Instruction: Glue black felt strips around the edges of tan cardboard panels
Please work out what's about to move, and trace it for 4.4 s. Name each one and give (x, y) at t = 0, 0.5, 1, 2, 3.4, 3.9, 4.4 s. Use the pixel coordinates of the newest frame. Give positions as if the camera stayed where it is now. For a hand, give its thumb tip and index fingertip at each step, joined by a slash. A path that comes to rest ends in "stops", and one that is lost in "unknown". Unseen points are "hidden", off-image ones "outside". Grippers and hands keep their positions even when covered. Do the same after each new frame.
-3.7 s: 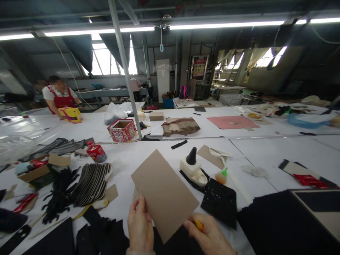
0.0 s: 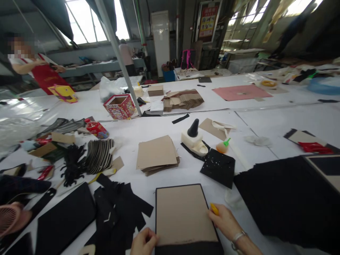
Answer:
yellow-handled glue brush: (215, 209) (213, 207) (214, 208) hidden hidden hidden (187, 218)
left hand: (156, 234)/(153, 242) (155, 234)/(153, 242) (165, 238)/(173, 218) (176, 230)/(186, 211) (128, 211)/(127, 211) (131, 210)/(129, 209) (110, 216)/(111, 221)

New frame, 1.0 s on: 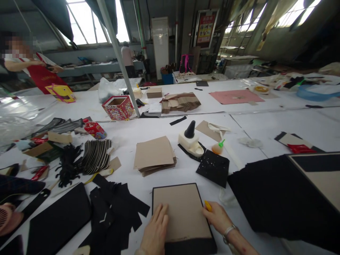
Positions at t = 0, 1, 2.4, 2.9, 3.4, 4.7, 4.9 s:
yellow-handled glue brush: (208, 206) hidden hidden hidden (182, 213) (136, 205) (147, 197)
left hand: (161, 236)/(169, 217) (172, 229)/(181, 209) (124, 211)/(123, 211) (128, 210)/(126, 209) (107, 214)/(108, 220) (106, 232)/(109, 236) (80, 232)/(82, 233)

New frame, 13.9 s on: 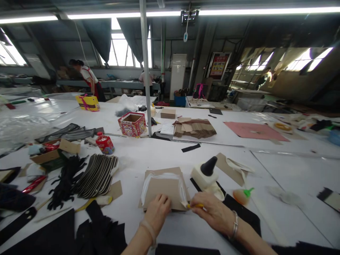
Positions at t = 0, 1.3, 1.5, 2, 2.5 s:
yellow-handled glue brush: (197, 205) (270, 254) (270, 254) outside outside
left hand: (168, 211)/(170, 204) (168, 209)/(168, 210) (170, 213)/(172, 199) (169, 215)/(170, 208) (180, 208)/(179, 213)
right hand: (193, 208)/(192, 212) (283, 252)/(266, 243) (285, 254)/(267, 244) (286, 254)/(268, 245) outside/(273, 251)

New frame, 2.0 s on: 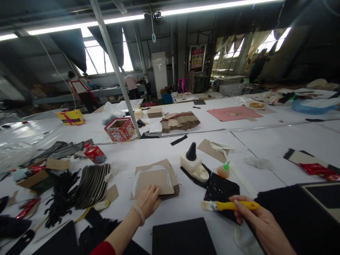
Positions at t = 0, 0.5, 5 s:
yellow-handled glue brush: (230, 205) (234, 209) (219, 252)
tan cardboard panel: (153, 181) (153, 181) outside
left hand: (159, 201)/(159, 195) (167, 193)/(167, 197) outside
right hand: (236, 200)/(230, 199) (241, 205)/(234, 203) (214, 254)/outside

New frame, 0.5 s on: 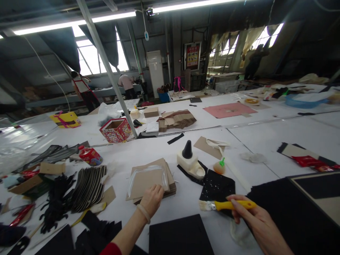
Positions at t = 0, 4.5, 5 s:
yellow-handled glue brush: (227, 205) (215, 247) (202, 232)
tan cardboard panel: (148, 181) (181, 253) (180, 247)
left hand: (163, 192)/(163, 195) outside unknown
right hand: (233, 200)/(227, 198) (209, 250)/outside unknown

